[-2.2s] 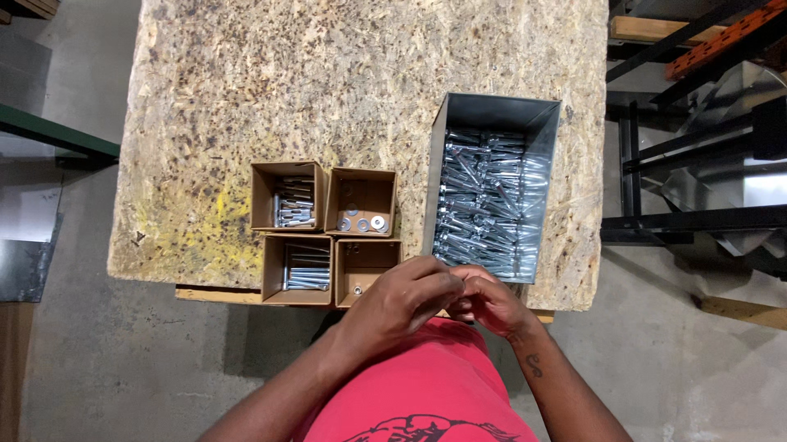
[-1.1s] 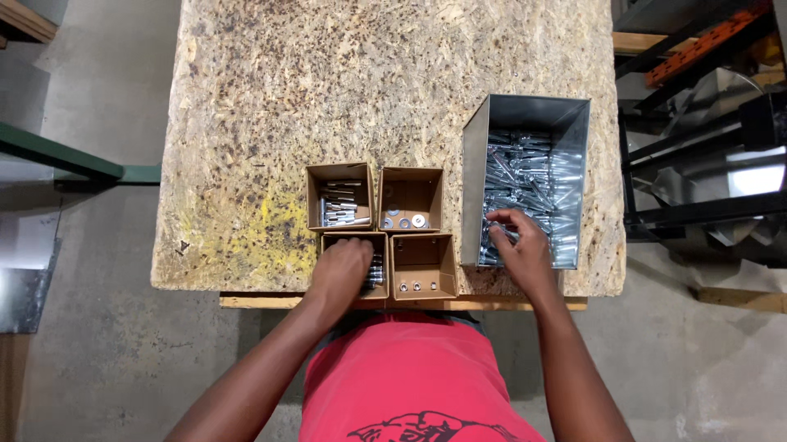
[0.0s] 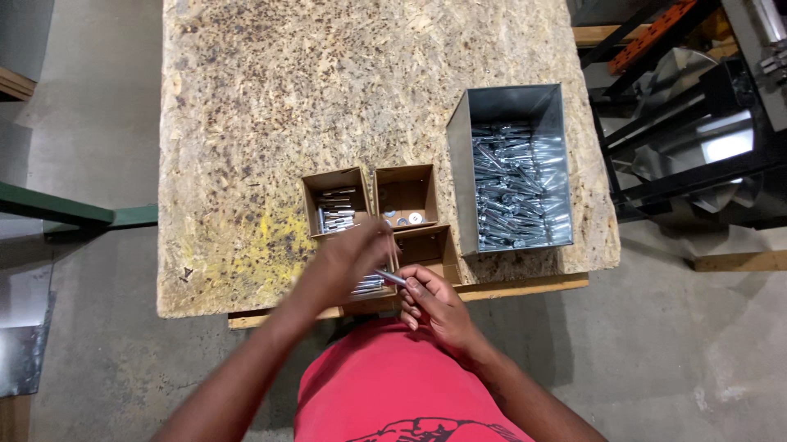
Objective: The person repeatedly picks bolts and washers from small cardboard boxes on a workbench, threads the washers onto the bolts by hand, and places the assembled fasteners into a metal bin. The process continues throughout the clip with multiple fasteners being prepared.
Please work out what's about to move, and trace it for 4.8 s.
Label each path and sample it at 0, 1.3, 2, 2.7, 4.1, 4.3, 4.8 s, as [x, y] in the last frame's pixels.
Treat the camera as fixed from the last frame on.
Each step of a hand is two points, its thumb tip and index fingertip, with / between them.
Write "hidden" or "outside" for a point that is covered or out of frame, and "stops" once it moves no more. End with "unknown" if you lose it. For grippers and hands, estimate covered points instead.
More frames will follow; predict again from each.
threaded steel bolt: [393, 279] [408, 270] [422, 270] [450, 275] [485, 264] [499, 257] [498, 250]
slotted steel sleeve: hidden [327, 194] [396, 253] [450, 275] [482, 274] [496, 265] [496, 258]
flat steel washer: [414, 217] [414, 217] [414, 217] hidden [480, 261] [491, 256] [485, 253]
left hand: [392, 258]/[396, 242] [315, 186]/[323, 172] [383, 248]/[386, 234] [398, 206]/[405, 208] [445, 243]/[436, 252] [422, 254]/[426, 248] [416, 255]/[421, 253]
right hand: [410, 281]/[395, 277] [421, 282]/[412, 274] [436, 271]/[421, 264] [457, 269]/[448, 280] [492, 259]/[483, 265] [507, 253]/[498, 260] [506, 245]/[500, 251]

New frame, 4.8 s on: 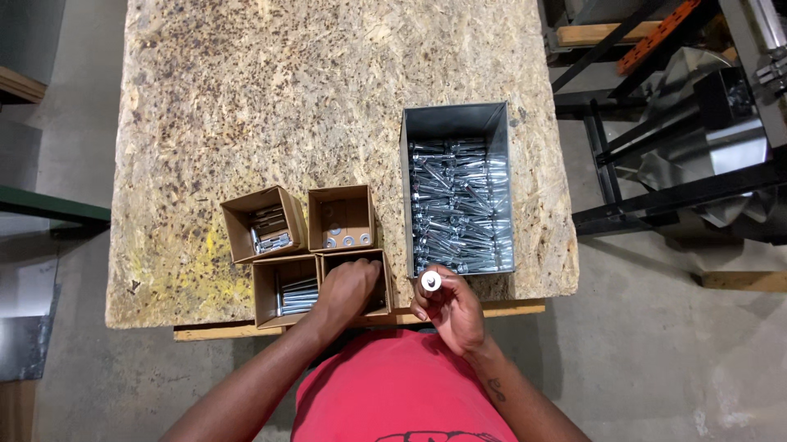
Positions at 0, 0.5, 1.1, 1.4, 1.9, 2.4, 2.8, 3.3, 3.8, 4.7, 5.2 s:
threaded steel bolt: [430, 284] [427, 277] [424, 278] [419, 279] [415, 280] [418, 281] [416, 277] [428, 270] [438, 278] stops
slotted steel sleeve: [428, 292] [425, 286] [422, 287] [417, 288] [413, 289] [421, 283] [419, 278] [431, 272] [438, 277] stops
flat steel washer: [430, 281] [426, 274] [424, 274] [419, 277] [415, 276] [416, 279] [412, 276] [424, 268] [425, 268] [426, 267] hidden
small steel nut: hidden hidden hidden hidden hidden [407, 284] [404, 280] [423, 274] [426, 273] [430, 272] hidden
left hand: [365, 279]/[372, 276] [363, 276]/[371, 274] [361, 279]/[368, 281] [375, 286]/[380, 283] [366, 282]/[368, 285] [398, 283]/[406, 279] [396, 273]/[405, 270] [421, 276]/[424, 267] [425, 270]/[430, 262] [428, 262]/[414, 257] [439, 275]/[438, 253]
right hand: [440, 279]/[433, 285] [434, 273]/[427, 278] [431, 273]/[424, 278] [427, 275]/[417, 279] [423, 277]/[413, 279] [418, 276]/[410, 281] [419, 270]/[410, 285] [433, 269]/[425, 278] [454, 269]/[442, 281] stops

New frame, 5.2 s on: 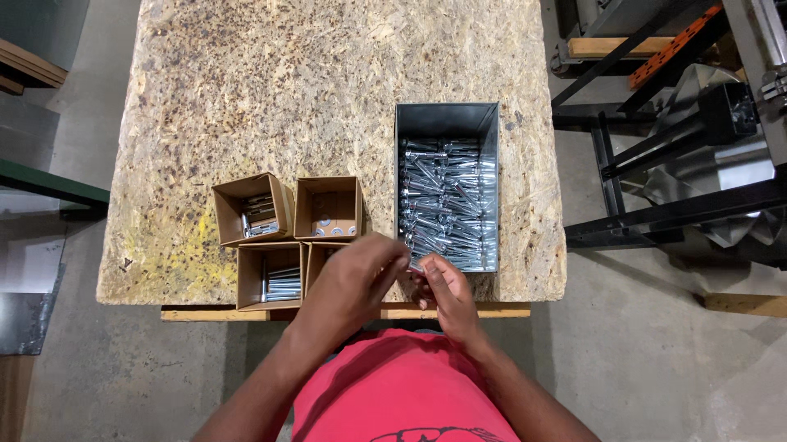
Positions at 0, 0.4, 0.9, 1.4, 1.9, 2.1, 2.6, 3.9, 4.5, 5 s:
threaded steel bolt: [416, 269] [424, 265] [424, 260] [409, 269] [457, 185] hidden hidden hidden hidden hidden
slotted steel sleeve: [417, 270] [426, 266] [425, 260] [413, 271] [457, 185] hidden hidden hidden hidden hidden
threaded steel bolt: hidden hidden hidden hidden hidden hidden hidden [264, 258] [287, 268] [290, 272]
left hand: [408, 264]/[410, 242] [413, 260]/[423, 246] [414, 256]/[411, 237] [392, 271]/[392, 268] [280, 267]/[279, 250] [253, 269]/[257, 255] [290, 279]/[297, 276] [256, 259]/[265, 252] [278, 207]/[281, 212] [285, 206]/[288, 209]
right hand: [430, 261]/[415, 277] [441, 259]/[428, 277] [440, 248]/[431, 267] [424, 260]/[416, 277] [468, 197]/[455, 187] [474, 175]/[459, 163] [441, 191]/[441, 177] [276, 274]/[275, 260] [287, 284]/[278, 280] [290, 288]/[281, 287]

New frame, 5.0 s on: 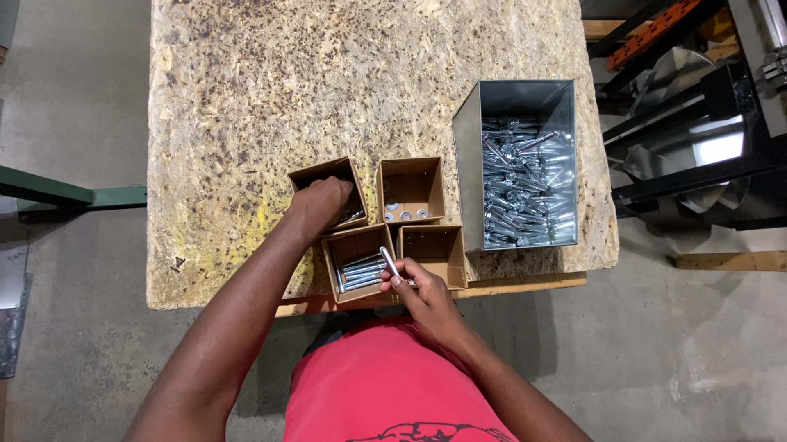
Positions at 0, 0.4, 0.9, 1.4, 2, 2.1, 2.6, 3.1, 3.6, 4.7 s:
threaded steel bolt: [390, 263] [391, 261] [381, 260] [392, 268] [428, 267] [434, 265] [466, 253] [485, 254] stops
slotted steel sleeve: hidden [350, 187] [343, 227] [372, 253] [430, 267] [436, 265] [469, 255] [486, 255] stops
left hand: [339, 195]/[340, 199] [347, 209]/[347, 201] [340, 226]/[330, 197] [368, 249]/[383, 245] [425, 264]/[433, 262] [445, 270]/[453, 266] [400, 195]/[403, 191] [382, 199]/[388, 197] [439, 205]/[430, 205] [496, 246]/[483, 252]
right hand: [394, 278]/[381, 278] [393, 278]/[381, 276] [385, 279]/[374, 276] [406, 275]/[390, 270] [440, 273]/[423, 262] [445, 269]/[427, 254] [482, 253]/[466, 250] [497, 253]/[482, 252] [490, 250]/[475, 248] [481, 250]/[471, 254]

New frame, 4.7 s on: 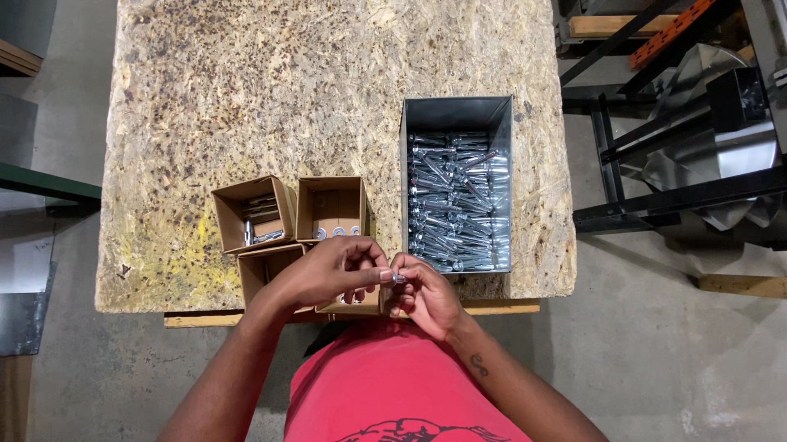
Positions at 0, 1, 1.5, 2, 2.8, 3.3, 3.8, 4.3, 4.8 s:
threaded steel bolt: [400, 279] [404, 276] [405, 278] [412, 272] [397, 221] [377, 198] [381, 165] [387, 138] [437, 178]
slotted steel sleeve: [403, 280] hidden hidden [415, 273] [396, 231] [382, 199] [383, 165] [391, 138] [438, 177]
flat steel washer: [396, 277] [404, 275] [404, 277] [405, 271] [395, 216] [369, 195] [370, 164] [372, 135] [411, 160]
small steel nut: hidden hidden hidden [391, 273] [363, 228] [341, 194] [348, 165] [364, 137] hidden
left hand: [389, 274]/[381, 279] [352, 284]/[356, 292] [362, 282]/[363, 279] [387, 269]/[387, 267] [361, 224]/[361, 205] [349, 203]/[340, 202] [342, 156]/[338, 157] [355, 153]/[364, 133] [418, 174]/[417, 168]
right hand: [400, 272]/[391, 276] [410, 272]/[406, 276] [414, 274]/[410, 275] [415, 268]/[407, 271] [398, 222]/[392, 213] [386, 192]/[380, 195] [390, 154]/[381, 163] [396, 129]/[388, 137] [448, 171]/[437, 171]

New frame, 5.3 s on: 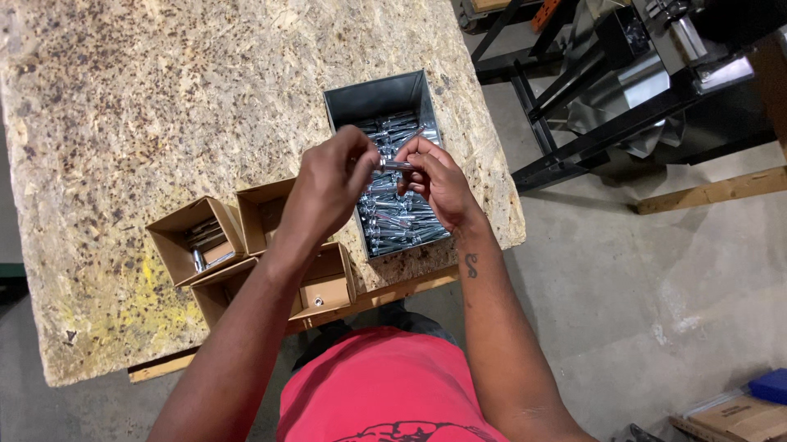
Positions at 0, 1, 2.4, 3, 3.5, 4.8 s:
threaded steel bolt: [397, 165] [406, 206] hidden hidden hidden hidden
slotted steel sleeve: [400, 166] [408, 207] hidden hidden hidden hidden
left hand: [367, 156]/[372, 158] [388, 204]/[389, 199] [277, 290]/[280, 278] [263, 291]/[271, 289] [260, 297]/[266, 294] [226, 228]/[234, 228]
right hand: [407, 158]/[396, 159] [415, 194]/[402, 195] [417, 161]/[406, 132] [276, 285]/[269, 268] [261, 293]/[248, 285] [311, 299]/[304, 297]

